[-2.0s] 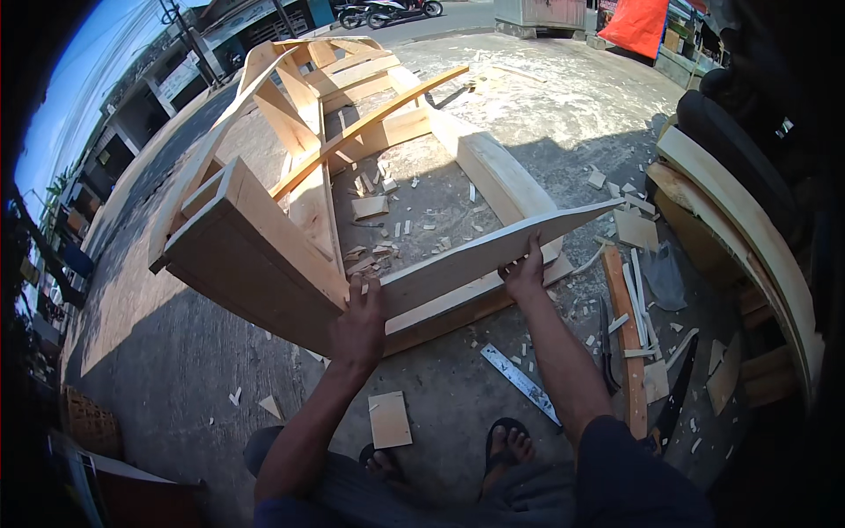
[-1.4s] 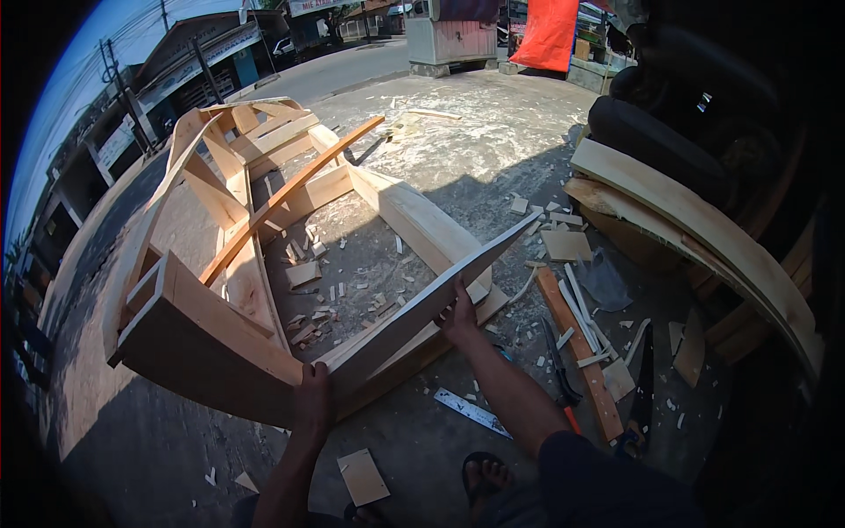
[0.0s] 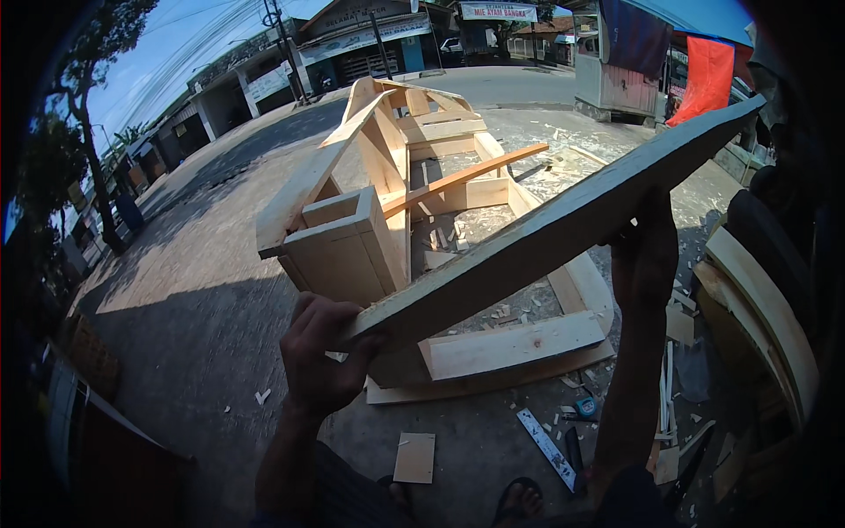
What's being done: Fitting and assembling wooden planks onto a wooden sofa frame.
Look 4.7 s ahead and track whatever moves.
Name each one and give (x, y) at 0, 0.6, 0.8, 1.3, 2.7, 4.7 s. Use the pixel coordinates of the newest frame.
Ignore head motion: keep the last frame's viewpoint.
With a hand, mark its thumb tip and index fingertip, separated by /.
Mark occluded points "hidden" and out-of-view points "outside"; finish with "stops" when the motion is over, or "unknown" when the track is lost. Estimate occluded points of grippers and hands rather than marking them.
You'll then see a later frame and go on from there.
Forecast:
curved wooden plank: (541, 240) (288, 145) (300, 164) (277, 173) (271, 175) (269, 176)
left hand: (369, 328)/(346, 309) (234, 157)/(208, 161) (257, 181)/(231, 179) (238, 190)/(221, 192) (244, 204)/(230, 200) (250, 219)/(242, 223)
right hand: (658, 193)/(636, 169) (581, 195)/(561, 163) (615, 195)/(590, 164) (623, 195)/(595, 171) (598, 197)/(571, 182) (597, 199)/(570, 182)

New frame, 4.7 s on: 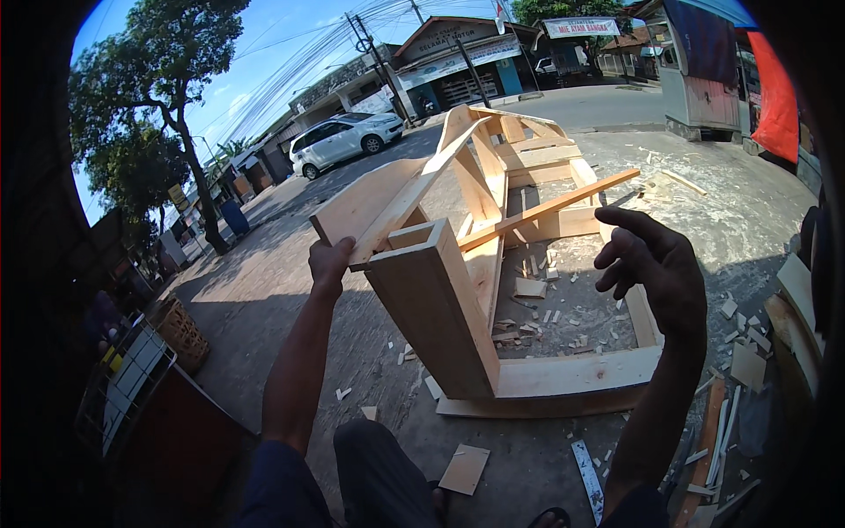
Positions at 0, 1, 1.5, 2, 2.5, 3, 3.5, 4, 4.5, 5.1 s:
curved wooden plank: (364, 203) (363, 207) (358, 204) (357, 207) (355, 209) (358, 209) (360, 208) (355, 209) (355, 209) (400, 200)

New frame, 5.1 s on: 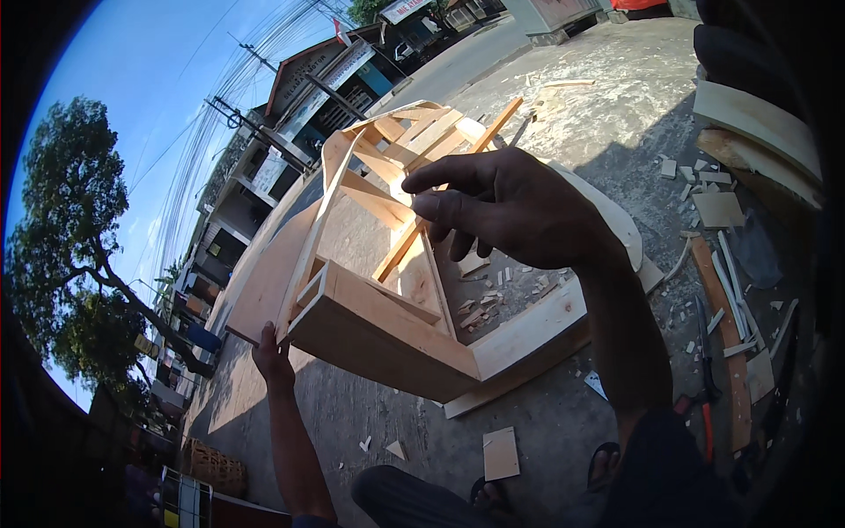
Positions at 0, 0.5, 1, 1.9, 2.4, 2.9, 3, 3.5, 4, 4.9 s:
left hand: (267, 323)/(267, 318) (407, 439)/(405, 428) (426, 425)/(423, 411) stops
right hand: (424, 206)/(420, 192) (437, 199)/(429, 189) (434, 212)/(422, 193) (564, 502)/outside (559, 523)/outside (561, 518)/outside (551, 521)/outside outside (565, 519)/outside (569, 515)/outside

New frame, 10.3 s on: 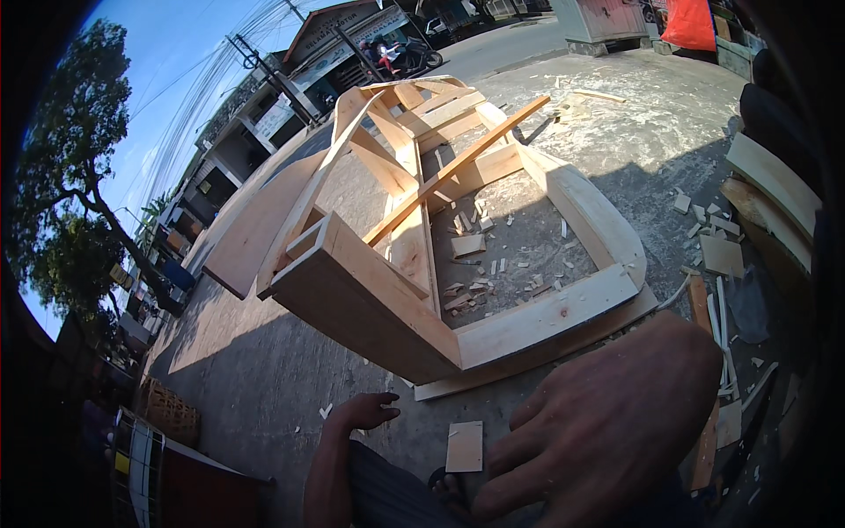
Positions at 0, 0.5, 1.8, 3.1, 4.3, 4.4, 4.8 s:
left hand: (397, 409)/(394, 393) (397, 410)/(393, 394) (398, 409)/(395, 393) (398, 409)/(394, 394) (395, 330)/(402, 319) (423, 326)/(426, 315) (453, 355)/(445, 326)
right hand: outside outside outside outside (625, 511)/outside (630, 505)/outside (654, 457)/(605, 513)

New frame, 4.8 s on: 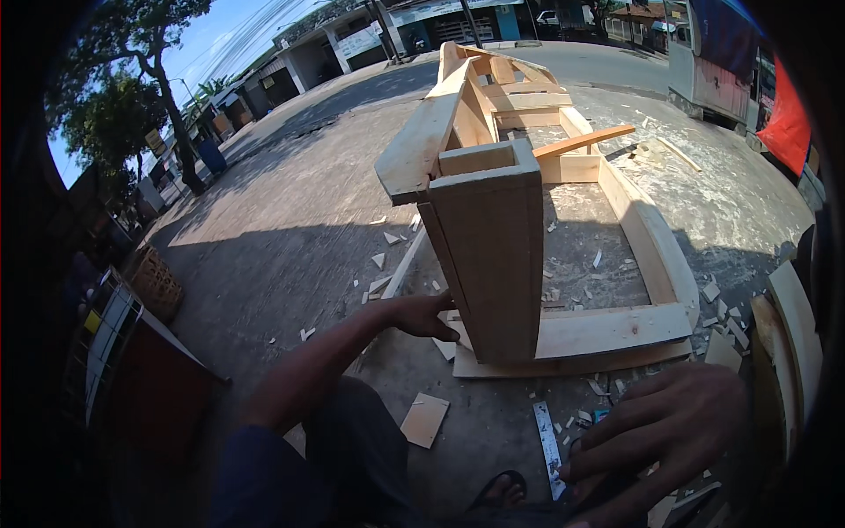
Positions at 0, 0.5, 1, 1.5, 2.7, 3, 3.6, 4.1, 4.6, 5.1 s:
curved wooden plank: (404, 264) (395, 281) (410, 295) (397, 159) (433, 123) (426, 122) (417, 127) (420, 130) stops
left hand: (466, 332)/(468, 300) (399, 306)/(386, 296) (420, 311)/(415, 312) (395, 138)/(407, 146) (444, 118)/(452, 110) (441, 124)/(450, 114) (442, 141)/(440, 117) (475, 137)/(434, 112) stops
right hand: (615, 512)/outside (469, 439)/(391, 405) (321, 337)/(307, 297) (351, 227)/(335, 173) (402, 156)/(447, 135) (399, 153)/(442, 126) (386, 151)/(427, 130) (380, 160)/(421, 133) (392, 162)/(431, 151) (388, 167)/(420, 145)

